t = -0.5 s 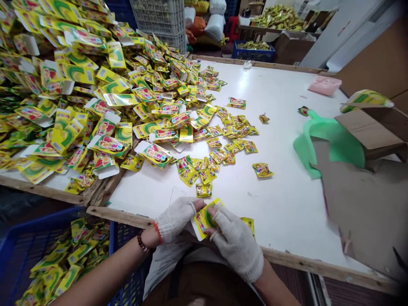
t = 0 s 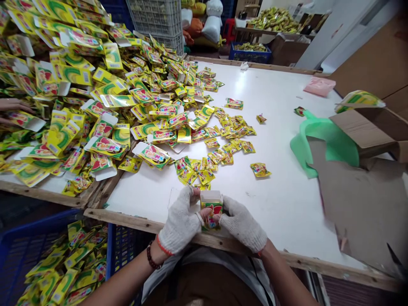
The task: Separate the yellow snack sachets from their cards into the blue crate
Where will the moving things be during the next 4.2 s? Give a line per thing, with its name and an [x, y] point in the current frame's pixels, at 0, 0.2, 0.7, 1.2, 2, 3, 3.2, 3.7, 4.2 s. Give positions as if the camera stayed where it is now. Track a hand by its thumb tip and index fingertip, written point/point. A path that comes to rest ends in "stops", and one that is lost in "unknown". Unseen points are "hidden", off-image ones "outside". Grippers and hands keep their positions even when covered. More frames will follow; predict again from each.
yellow-green snack carton: [211, 210] [209, 213] [211, 216] [211, 220] hidden hidden hidden hidden hidden
yellow-green snack carton: [152, 155] [152, 155] [152, 155] [152, 155] [166, 162] [208, 215] [208, 216] [207, 216] [205, 220]
left hand: [209, 207]/[201, 195] [207, 208]/[199, 197] [210, 205]/[210, 196] [209, 206]/[208, 212] [163, 165]/[171, 165] [204, 208]/[206, 204] [206, 204]/[207, 194] [206, 200]/[205, 205] [204, 210]/[203, 212]
right hand: [216, 215]/[210, 198] [218, 213]/[221, 199] [221, 204]/[218, 196] [222, 209]/[213, 206] [183, 228]/[176, 212] [220, 213]/[218, 203] [221, 205]/[217, 199] [216, 203]/[213, 202] [217, 213]/[211, 209]

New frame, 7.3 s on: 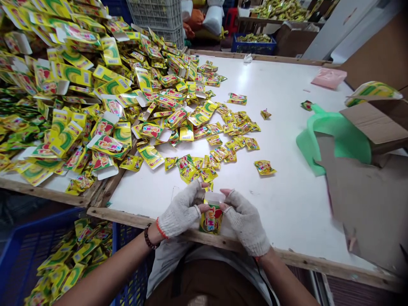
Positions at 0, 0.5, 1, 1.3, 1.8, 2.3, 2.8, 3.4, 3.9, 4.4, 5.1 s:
yellow-green snack carton: [212, 215] [211, 218] [209, 222] [98, 282] hidden hidden hidden hidden hidden hidden hidden
yellow-green snack carton: [152, 131] [152, 131] [152, 131] [145, 125] [201, 181] [216, 216] [218, 221] [218, 225] [91, 293] hidden hidden
yellow-green snack carton: [152, 157] [152, 157] [152, 157] [152, 157] [152, 157] [152, 157] [152, 157] [152, 157] [153, 160] [208, 194] [215, 216]
left hand: [208, 206]/[211, 192] [210, 205]/[211, 207] [201, 227]/[207, 212] [155, 142]/[163, 128] [198, 186]/[193, 174] [212, 211]/[213, 204] [217, 203]/[216, 205] [215, 215]/[214, 225] [152, 163]/[163, 159] [198, 192]/[204, 179] [210, 205]/[212, 195]
right hand: [222, 204]/[218, 195] [221, 206]/[215, 204] [223, 214]/[213, 208] [160, 251]/[151, 233] [212, 201]/[213, 184] [226, 211]/[225, 203] [228, 206]/[223, 205] [230, 220]/[221, 213] [160, 263]/[152, 245] [218, 203]/[221, 191] [224, 206]/[220, 197]

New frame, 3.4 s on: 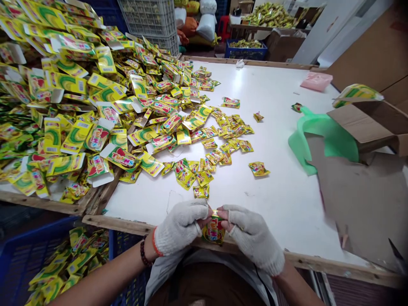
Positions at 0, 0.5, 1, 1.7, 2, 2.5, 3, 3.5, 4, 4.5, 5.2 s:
yellow-green snack carton: [214, 228] [86, 303] hidden hidden hidden hidden hidden hidden hidden hidden hidden
yellow-green snack carton: [151, 165] [149, 165] [202, 198] [210, 219] [210, 223] [210, 224] [159, 227] hidden hidden hidden hidden
yellow-green snack carton: [120, 157] [120, 157] [120, 157] [120, 157] [120, 157] [120, 157] [101, 171] [198, 208] [209, 212] [209, 220] [207, 222]
left hand: [211, 218]/[210, 228] [148, 168]/[159, 164] [194, 196]/[200, 183] [206, 209]/[208, 198] [209, 208]/[209, 213] [205, 220]/[208, 223] [135, 178]/[150, 169] [194, 203]/[197, 197] [202, 206]/[203, 196] [207, 207]/[210, 197] [202, 220]/[206, 222]
right hand: [226, 223]/[216, 215] [156, 269]/[149, 251] [214, 206]/[216, 194] [219, 208]/[216, 200] [220, 210]/[214, 210] [223, 220]/[212, 215] [186, 228]/[183, 217] [211, 215]/[202, 197] [221, 215]/[219, 196] [220, 205]/[215, 197] [221, 223]/[209, 216]

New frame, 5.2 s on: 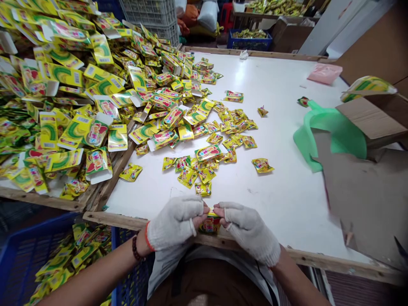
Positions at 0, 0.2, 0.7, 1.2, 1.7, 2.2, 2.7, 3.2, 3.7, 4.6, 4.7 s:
yellow-green snack carton: [208, 153] [208, 153] [208, 153] [213, 152] [214, 206] [211, 219] [211, 219] [210, 223] [183, 220] hidden hidden
yellow-green snack carton: hidden hidden hidden hidden hidden hidden [190, 138] [190, 138] [209, 141] [209, 214] [209, 216]
left hand: [205, 218]/[209, 220] [204, 228]/[209, 225] [204, 211]/[203, 216] [212, 159]/[211, 148] [214, 208]/[207, 196] [209, 203]/[209, 193] [208, 201]/[204, 208] [204, 216]/[205, 221] [213, 153]/[206, 144] [204, 204]/[198, 195] [204, 204]/[200, 195]
right hand: [224, 220]/[212, 213] [226, 222]/[212, 212] [221, 213]/[214, 207] [162, 267]/[153, 246] [218, 207]/[219, 192] [221, 207]/[218, 199] [220, 203]/[215, 203] [223, 217]/[213, 212] [196, 212]/[190, 207] [218, 208]/[218, 195] [219, 210]/[217, 199]

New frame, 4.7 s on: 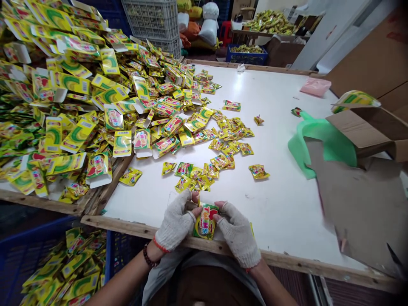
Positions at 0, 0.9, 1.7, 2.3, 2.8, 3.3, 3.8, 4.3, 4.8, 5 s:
yellow-green snack carton: [206, 220] [205, 221] [204, 226] [203, 226] [195, 209] hidden hidden hidden hidden hidden
yellow-green snack carton: hidden hidden hidden [144, 169] [136, 176] [174, 189] [209, 219] [207, 224] [206, 225] [204, 227]
left hand: [202, 209]/[198, 200] [204, 212]/[203, 203] [201, 224]/[203, 225] [195, 236]/[198, 240] [155, 192]/[170, 181] [175, 201]/[171, 187] [203, 216]/[205, 205] [205, 211]/[207, 211] [199, 218]/[203, 223] [201, 227]/[204, 225]
right hand: [216, 215]/[214, 204] [217, 209]/[211, 203] [219, 224]/[206, 218] [221, 237]/[205, 222] [206, 204]/[201, 197] [195, 215]/[198, 193] [219, 216]/[219, 203] [218, 215]/[212, 208] [219, 221]/[208, 213] [221, 228]/[209, 215]

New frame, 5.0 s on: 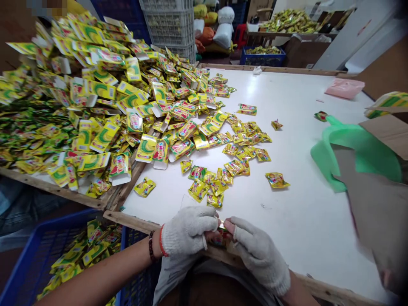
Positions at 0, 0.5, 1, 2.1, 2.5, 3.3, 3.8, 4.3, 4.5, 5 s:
yellow-green snack carton: [161, 153] [160, 149] [223, 203] [213, 222] [213, 222] [220, 224] [226, 222] [226, 223] stops
small yellow snack sachet: hidden hidden hidden [227, 178] [243, 192] [240, 218] [240, 208] [240, 215] [239, 220] hidden
left hand: [214, 234]/[217, 232] [166, 155]/[164, 138] [214, 206]/[207, 179] [196, 174]/[206, 171] unknown
right hand: [235, 237]/[222, 222] [181, 254]/[172, 236] [228, 215]/[226, 199] [228, 183]/[225, 172] [242, 192]/[242, 184] [244, 214]/[237, 209] [243, 204]/[237, 196] [240, 219]/[235, 214] [241, 221]/[235, 220] [238, 225]/[230, 228]

